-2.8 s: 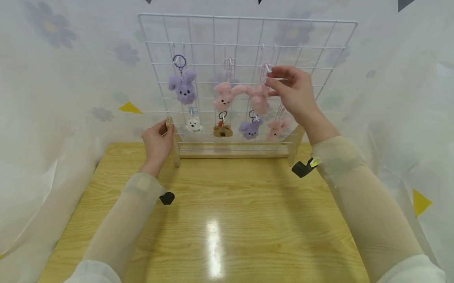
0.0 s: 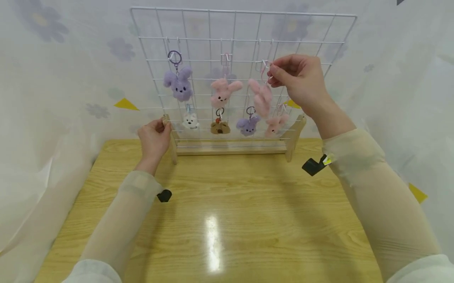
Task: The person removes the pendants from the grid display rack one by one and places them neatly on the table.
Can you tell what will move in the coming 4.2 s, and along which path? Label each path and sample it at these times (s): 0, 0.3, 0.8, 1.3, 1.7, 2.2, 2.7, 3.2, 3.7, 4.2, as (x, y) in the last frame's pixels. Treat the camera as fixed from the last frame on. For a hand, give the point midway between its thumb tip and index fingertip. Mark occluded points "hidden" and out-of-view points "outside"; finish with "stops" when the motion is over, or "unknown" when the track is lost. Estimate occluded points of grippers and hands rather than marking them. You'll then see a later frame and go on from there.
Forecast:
pink plush bunny keychain: (262, 99) (261, 103) (265, 116) (265, 128) (267, 140) (266, 151) (269, 162) (276, 166) (283, 170) (288, 175)
right hand: (271, 69) (273, 74) (274, 89) (275, 108) (276, 121) (276, 137) (279, 148) (287, 153) (294, 158) (300, 162)

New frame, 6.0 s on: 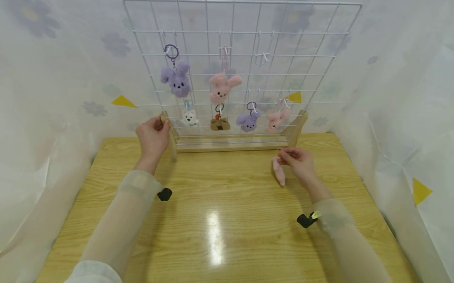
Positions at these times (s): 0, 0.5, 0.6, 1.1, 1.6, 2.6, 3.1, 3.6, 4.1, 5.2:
pink plush bunny keychain: (279, 171) (275, 171) (274, 171) (270, 170) stops
right hand: (283, 152) (278, 150) (278, 150) (278, 151) (281, 150) (281, 138) (275, 125) (264, 110) (252, 96) (228, 67)

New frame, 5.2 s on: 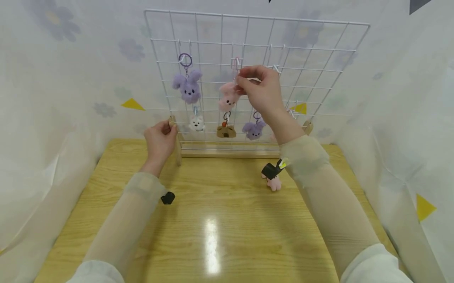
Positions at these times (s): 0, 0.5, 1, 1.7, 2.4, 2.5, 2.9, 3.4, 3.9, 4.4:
pink plush bunny keychain: (228, 97) (225, 97) (232, 97) (234, 102) (241, 119) (241, 121) (245, 137) (250, 148) (252, 158) (254, 166)
right hand: (239, 77) (235, 73) (239, 69) (242, 71) (249, 92) (250, 96) (254, 113) (257, 129) (261, 139) (261, 150)

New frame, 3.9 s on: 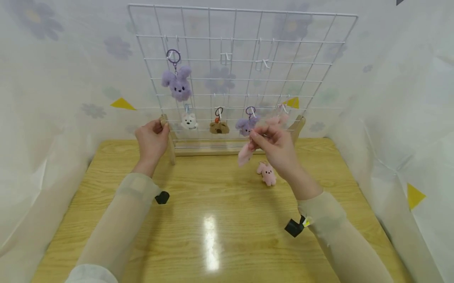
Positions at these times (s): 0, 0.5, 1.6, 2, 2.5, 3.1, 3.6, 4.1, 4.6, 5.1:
pink plush bunny keychain: (245, 154) (248, 162) (255, 178) (256, 182) (257, 187) (250, 184) (246, 180) (243, 178) (239, 178) (238, 177)
right hand: (254, 135) (254, 146) (261, 163) (262, 168) (262, 175) (256, 170) (251, 164) (247, 159) (242, 158) (238, 158)

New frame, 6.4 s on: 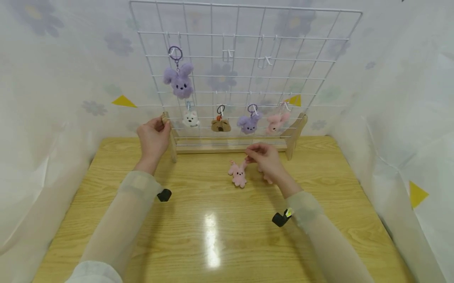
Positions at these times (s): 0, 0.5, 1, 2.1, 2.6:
right hand: (249, 150) (245, 145) (240, 133) (216, 106) (205, 89)

